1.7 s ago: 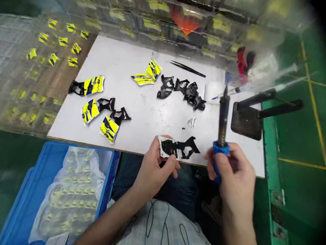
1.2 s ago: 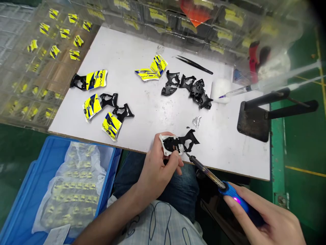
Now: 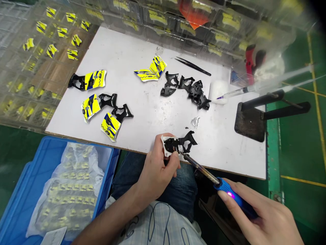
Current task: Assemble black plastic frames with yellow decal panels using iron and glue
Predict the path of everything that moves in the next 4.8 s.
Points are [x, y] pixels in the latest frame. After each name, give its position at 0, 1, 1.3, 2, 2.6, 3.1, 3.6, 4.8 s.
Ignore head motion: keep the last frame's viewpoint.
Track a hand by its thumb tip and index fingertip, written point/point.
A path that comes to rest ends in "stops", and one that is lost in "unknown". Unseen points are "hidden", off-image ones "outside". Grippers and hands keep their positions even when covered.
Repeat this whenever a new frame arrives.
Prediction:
blue-handled soldering iron: [223, 186] [232, 148] [236, 148] [243, 149] [222, 160] [217, 159] [225, 162] [225, 159]
black frame with white-backed panel: [178, 144] [190, 156] [200, 171] [199, 170] [190, 164] [191, 165] [193, 166] [190, 166]
left hand: [175, 151]/[174, 142] [194, 164]/[183, 152] [205, 182]/[199, 169] [202, 176]/[194, 170] [202, 173]/[197, 176] [200, 174]/[198, 178] [206, 176]/[200, 174] [198, 174]/[193, 178]
right hand: [223, 195]/[220, 189] [224, 156]/[215, 156] [214, 155]/[213, 155] [233, 156]/[221, 155] [204, 167]/[203, 170] [198, 168]/[199, 171] [208, 168]/[205, 168] [200, 166]/[204, 169]

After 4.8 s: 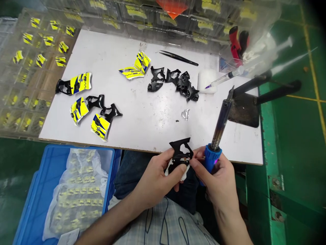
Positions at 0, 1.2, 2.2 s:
blue-handled soldering iron: [214, 148] [226, 176] [220, 177]
black frame with white-backed panel: [180, 158] [171, 149] [173, 150]
left hand: [188, 165]/[183, 169] [176, 154]/[178, 156] [174, 153]/[179, 155]
right hand: [189, 157]/[195, 160] [223, 183]/[222, 173] [220, 184]/[219, 176]

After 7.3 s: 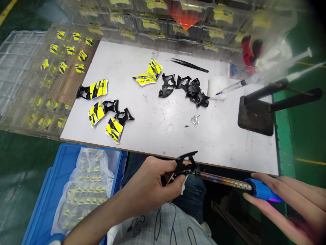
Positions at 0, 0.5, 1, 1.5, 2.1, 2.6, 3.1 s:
blue-handled soldering iron: hidden hidden [287, 171] [222, 151] [211, 151] [209, 152] [211, 155]
black frame with white-backed panel: [184, 167] [184, 167] [174, 165] [174, 165] [180, 159] [182, 165] [182, 167]
left hand: [183, 176]/[175, 194] [182, 176]/[173, 193] [183, 171]/[194, 165] [183, 168]/[198, 158] [191, 165]/[186, 160] [187, 168]/[189, 171] [187, 173]/[194, 165]

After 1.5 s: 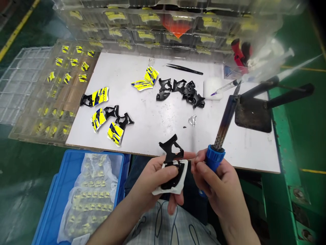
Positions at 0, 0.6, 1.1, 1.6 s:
blue-handled soldering iron: [216, 148] [207, 149] [206, 151] [208, 154]
black frame with white-backed panel: [171, 165] [178, 158] [180, 165] [180, 166]
left hand: [179, 167]/[195, 157] [188, 163]/[184, 160] [185, 168]/[187, 170] [185, 172]/[191, 164]
right hand: [196, 160]/[195, 162] [187, 157]/[188, 165] [191, 161]/[187, 167] [188, 164]/[190, 169]

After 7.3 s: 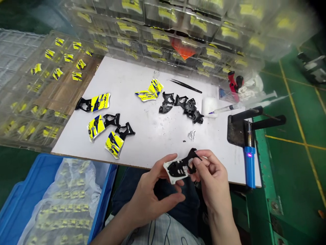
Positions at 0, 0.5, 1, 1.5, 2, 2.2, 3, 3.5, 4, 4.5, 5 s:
black frame with white-backed panel: [182, 166] [160, 154] [156, 157] [151, 163] [165, 170] [169, 174] [171, 168] stops
glue syringe with purple needle: [242, 104] [242, 104] [242, 104] [242, 104] [242, 103] [249, 94] [242, 135] [236, 145] [225, 146] stops
left hand: [182, 193]/[177, 157] [155, 159]/[158, 147] [150, 161]/[159, 146] [149, 150]/[152, 148] [166, 153]/[167, 151] [167, 157]/[173, 152] [169, 153]/[176, 145] stops
right hand: [193, 157]/[193, 157] [192, 125]/[191, 124] [168, 116]/[167, 112] [189, 138]/[190, 133] [214, 107]/[218, 108] [223, 103]/[221, 104] [242, 139]/[247, 138] [292, 133]/[241, 157] [271, 141]/[233, 156] [263, 143]/[232, 157] [273, 142]/[231, 158]

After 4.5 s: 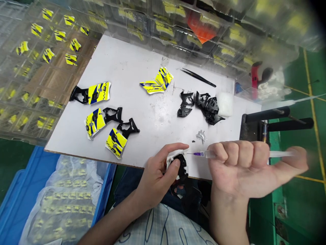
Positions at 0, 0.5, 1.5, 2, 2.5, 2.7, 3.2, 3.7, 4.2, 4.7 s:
black frame with white-backed panel: [181, 175] [180, 175] [180, 176] [181, 176] [175, 173] [174, 172] [173, 170] [175, 172] [177, 172] [178, 174]
glue syringe with purple needle: [247, 154] [248, 155] [251, 159] [253, 157] [276, 146] [289, 139] [311, 115] [263, 98] [269, 99] [269, 99]
left hand: [179, 157]/[187, 148] [179, 158]/[187, 148] [179, 157]/[188, 148] [179, 157]/[188, 148] [175, 151]/[182, 144] [174, 151]/[181, 143] [174, 150]/[181, 143] [177, 153]/[181, 142] [180, 155]/[183, 142] [180, 154]/[184, 143]
right hand: [317, 161]/[257, 168] outside/[256, 169] outside/[260, 171] outside/[264, 170] unknown

